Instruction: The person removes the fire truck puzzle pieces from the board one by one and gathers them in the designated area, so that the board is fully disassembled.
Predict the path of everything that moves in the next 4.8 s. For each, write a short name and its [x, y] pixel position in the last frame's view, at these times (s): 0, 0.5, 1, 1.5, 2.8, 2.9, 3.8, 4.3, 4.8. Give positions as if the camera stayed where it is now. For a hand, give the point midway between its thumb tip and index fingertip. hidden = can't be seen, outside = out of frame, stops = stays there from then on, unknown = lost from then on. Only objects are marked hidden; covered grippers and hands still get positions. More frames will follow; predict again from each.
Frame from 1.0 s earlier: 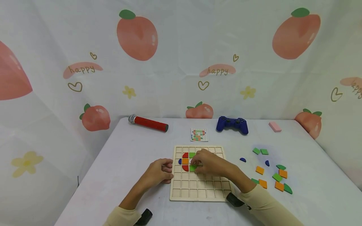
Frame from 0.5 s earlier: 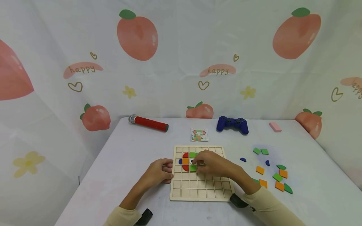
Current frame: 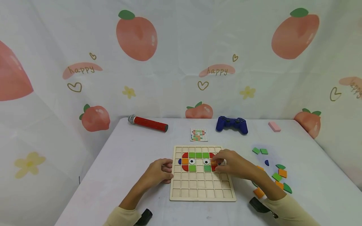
orange square tile: [261, 168] [261, 168] [261, 168] [260, 169] [257, 168] [254, 167] [218, 170] [200, 174] [193, 175]
right hand: [212, 167] [236, 166] [253, 169] [258, 169] [256, 170] [253, 170] [215, 173] [198, 177] [191, 179]

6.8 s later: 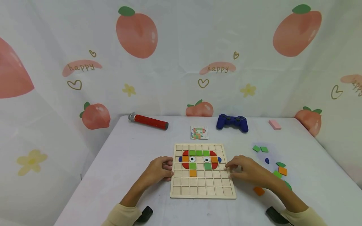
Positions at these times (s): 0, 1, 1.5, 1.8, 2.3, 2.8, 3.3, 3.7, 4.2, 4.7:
orange square tile: [263, 181] [263, 181] [263, 180] [262, 180] [251, 176] [231, 175] [213, 175] [204, 174] [201, 173] [201, 173]
right hand: [226, 174] [258, 181] [262, 184] [261, 182] [249, 179] [228, 178] [210, 178] [202, 176] [199, 177] [199, 176]

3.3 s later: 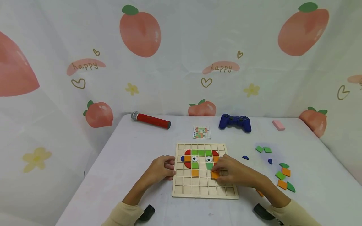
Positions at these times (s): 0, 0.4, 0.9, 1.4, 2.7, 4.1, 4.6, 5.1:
orange square tile: [215, 175] [206, 174] [203, 173] stops
right hand: [212, 178] [204, 176] [201, 176] [201, 176] [243, 171] [287, 173] [287, 174] [281, 173]

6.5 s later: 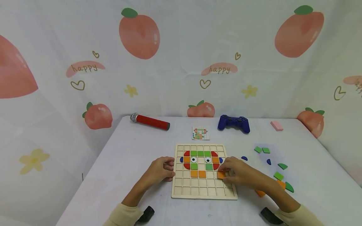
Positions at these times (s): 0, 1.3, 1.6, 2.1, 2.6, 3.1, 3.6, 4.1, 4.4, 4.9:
orange square tile: [221, 175] [203, 181] stops
right hand: [218, 179] [201, 184] [201, 185] [207, 184] [228, 183] [250, 185] [259, 190] [259, 193] [259, 194] [253, 192]

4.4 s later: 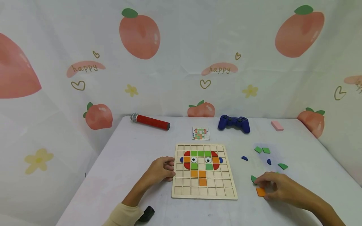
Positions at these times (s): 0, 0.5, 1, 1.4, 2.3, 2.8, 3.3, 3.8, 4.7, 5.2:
orange square tile: [261, 191] [256, 189] [239, 185] [223, 184] [204, 189] stops
right hand: [259, 194] [253, 192] [236, 189] [219, 188] [201, 193] [201, 194] [200, 192] [213, 170] [247, 150] [262, 151]

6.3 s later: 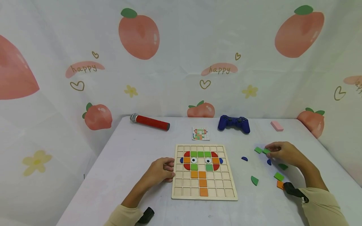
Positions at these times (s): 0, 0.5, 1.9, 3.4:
green square tile: [266, 151] [257, 148] [212, 171] [195, 191]
right hand: [266, 153] [256, 151] [210, 174] [191, 196]

